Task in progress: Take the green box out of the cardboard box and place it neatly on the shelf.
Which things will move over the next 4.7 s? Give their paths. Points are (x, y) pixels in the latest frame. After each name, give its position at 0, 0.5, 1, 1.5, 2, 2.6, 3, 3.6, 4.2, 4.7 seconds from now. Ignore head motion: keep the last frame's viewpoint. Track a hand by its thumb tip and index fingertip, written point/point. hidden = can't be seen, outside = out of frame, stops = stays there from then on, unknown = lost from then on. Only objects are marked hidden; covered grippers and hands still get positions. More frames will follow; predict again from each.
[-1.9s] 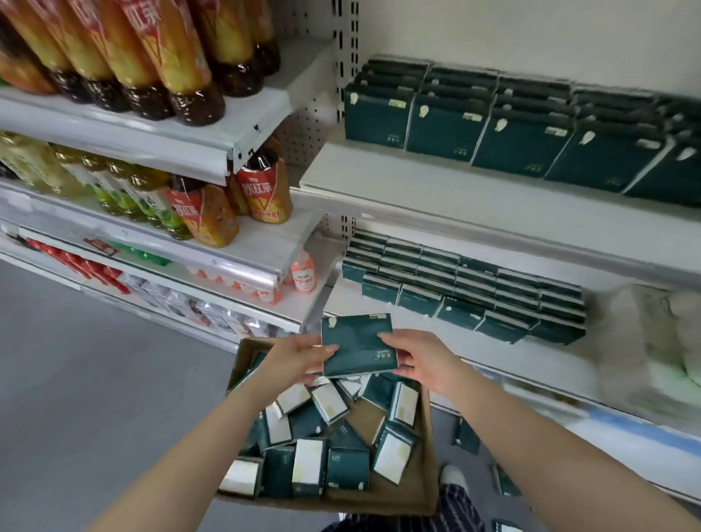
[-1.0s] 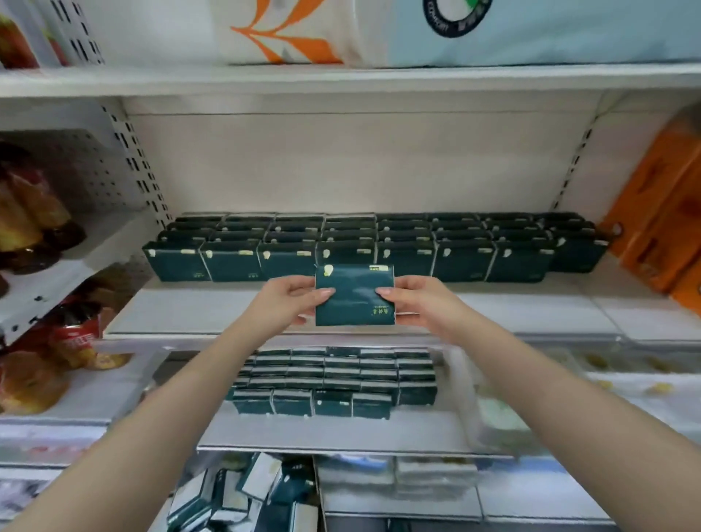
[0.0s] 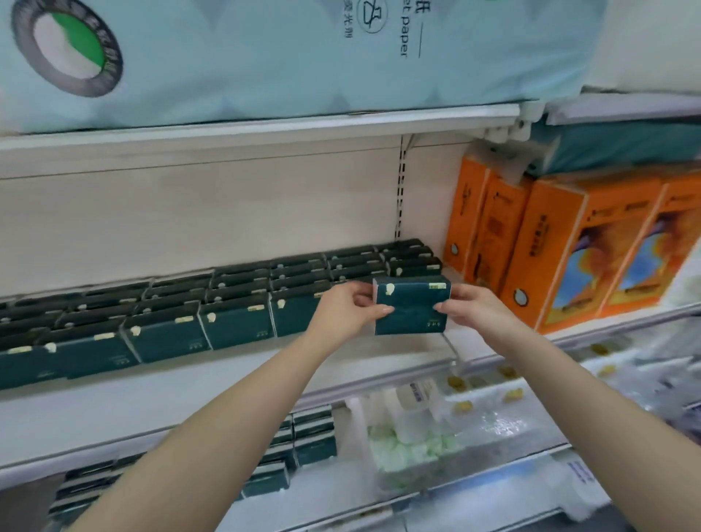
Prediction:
dark green tissue box: (411, 305) (435, 292) (426, 287) (422, 284) (418, 289) (418, 289) hidden hidden hidden hidden
left hand: (393, 307)/(383, 296) (417, 295)/(402, 285) (432, 303)/(405, 286) (433, 321)/(400, 301) (344, 297)/(327, 262) (92, 387)/(32, 322) outside outside outside outside
right hand: (434, 303)/(430, 290) (455, 294)/(453, 281) (438, 293)/(437, 277) (435, 293)/(433, 280) (407, 298)/(422, 244) (215, 360)/(199, 292) outside outside outside outside

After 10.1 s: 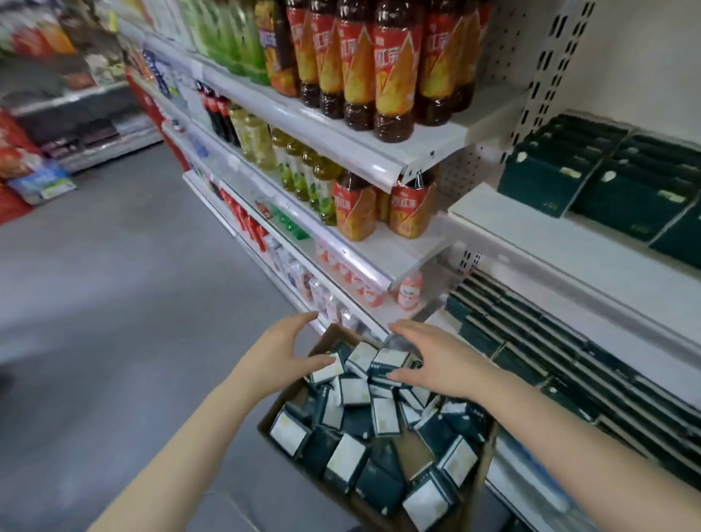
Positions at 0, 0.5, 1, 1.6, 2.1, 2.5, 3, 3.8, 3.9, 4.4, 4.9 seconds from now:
dark green tissue box: (380, 486) (380, 486) (380, 486) (380, 486) (376, 486) (378, 480) (376, 444) (412, 348) (422, 334) (483, 288) (602, 226)
left hand: (334, 354)/(316, 305) (337, 387)/(320, 341) (342, 404)/(325, 363) (355, 523)/(335, 511) (372, 477)/(355, 504) (373, 473)/(364, 482) (369, 445)/(360, 455) (394, 323)/(381, 326) (406, 314)/(396, 324) (462, 277)/(456, 274) (578, 211)/(568, 207)
right hand: (386, 370)/(387, 316) (390, 387)/(391, 335) (406, 412)/(407, 362) (379, 475)/(388, 453) (380, 486)/(389, 468) (379, 470)/(388, 465) (382, 441)/(383, 445) (430, 341)/(422, 348) (441, 328)/(433, 337) (509, 293)/(497, 297) (622, 235)/(619, 235)

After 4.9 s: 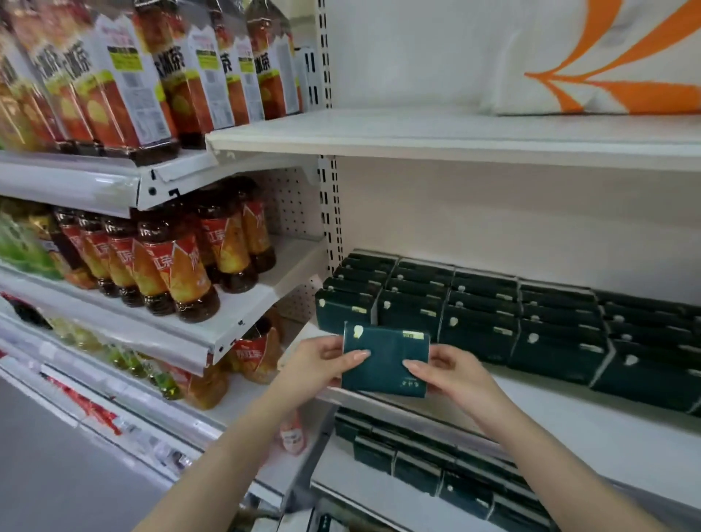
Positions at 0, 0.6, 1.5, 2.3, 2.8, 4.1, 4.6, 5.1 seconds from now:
dark green tissue box: (386, 360) (405, 342) (406, 326) stops
left hand: (365, 351)/(365, 342) (388, 343)/(376, 347) (385, 329)/(365, 339) (279, 448)/(261, 378) outside outside outside outside
right hand: (401, 364)/(405, 358) (417, 356)/(440, 348) (418, 340)/(448, 345) (313, 447)/(305, 370) outside/(213, 494) outside/(332, 516) outside outside

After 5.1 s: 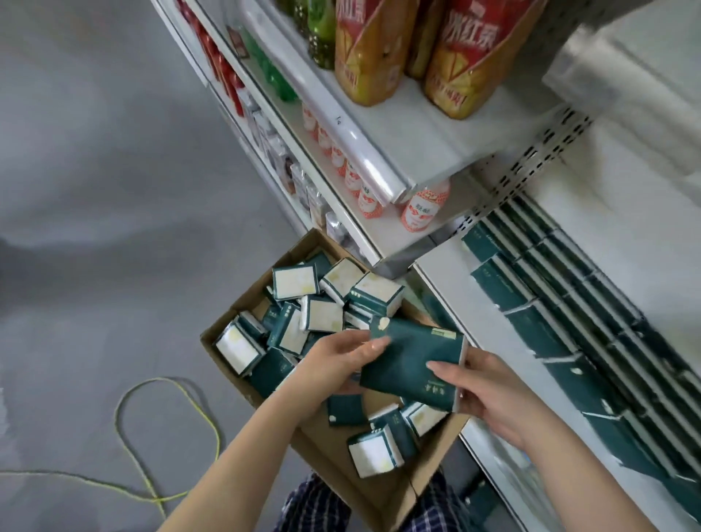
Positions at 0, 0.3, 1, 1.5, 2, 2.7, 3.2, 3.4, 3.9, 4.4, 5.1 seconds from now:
dark green tissue box: (413, 363) (439, 375) outside outside outside outside outside stops
left hand: (388, 338)/(379, 336) (423, 359)/(415, 338) outside outside outside outside outside (558, 237)/(579, 35) (304, 379)/(275, 276) (339, 442)/(331, 361) outside/(353, 463)
right hand: (426, 371)/(418, 351) (470, 406)/(447, 370) unknown

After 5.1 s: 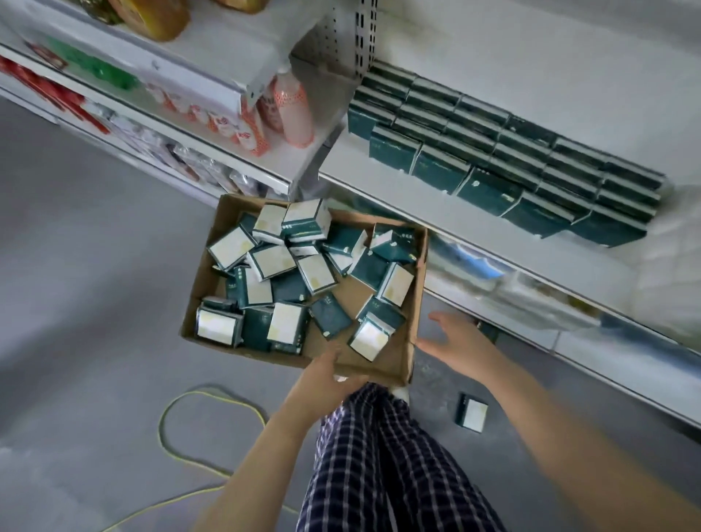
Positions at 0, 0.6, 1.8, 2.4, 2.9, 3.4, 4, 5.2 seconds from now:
dark green tissue box: (371, 338) (372, 337) (371, 330) (409, 284) outside outside outside outside
left hand: (367, 373)/(338, 342) (373, 335)/(363, 343) (355, 338)/(357, 326) (363, 296)/(360, 283) outside outside outside outside
right hand: (413, 338)/(427, 310) (384, 305)/(382, 324) (405, 322)/(400, 321) (454, 298)/(452, 289) outside outside outside outside

